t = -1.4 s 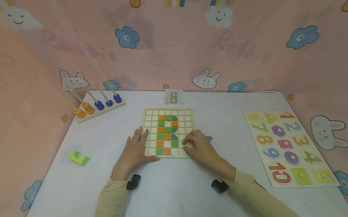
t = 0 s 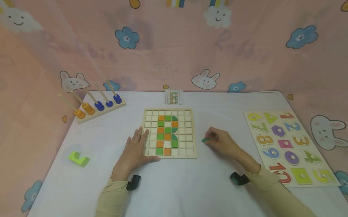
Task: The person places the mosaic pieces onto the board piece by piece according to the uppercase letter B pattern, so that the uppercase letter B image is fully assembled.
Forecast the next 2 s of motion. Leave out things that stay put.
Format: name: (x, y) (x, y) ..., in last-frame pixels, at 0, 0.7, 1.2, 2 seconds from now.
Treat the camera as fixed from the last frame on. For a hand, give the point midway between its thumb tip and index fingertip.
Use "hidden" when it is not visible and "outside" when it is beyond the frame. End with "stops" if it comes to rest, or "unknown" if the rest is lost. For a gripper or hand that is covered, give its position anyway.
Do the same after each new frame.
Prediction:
dark green quarter-circle mosaic piece: (205, 140) (181, 150) (174, 152) (174, 151)
right hand: (209, 140) (186, 150) (179, 150) (180, 149)

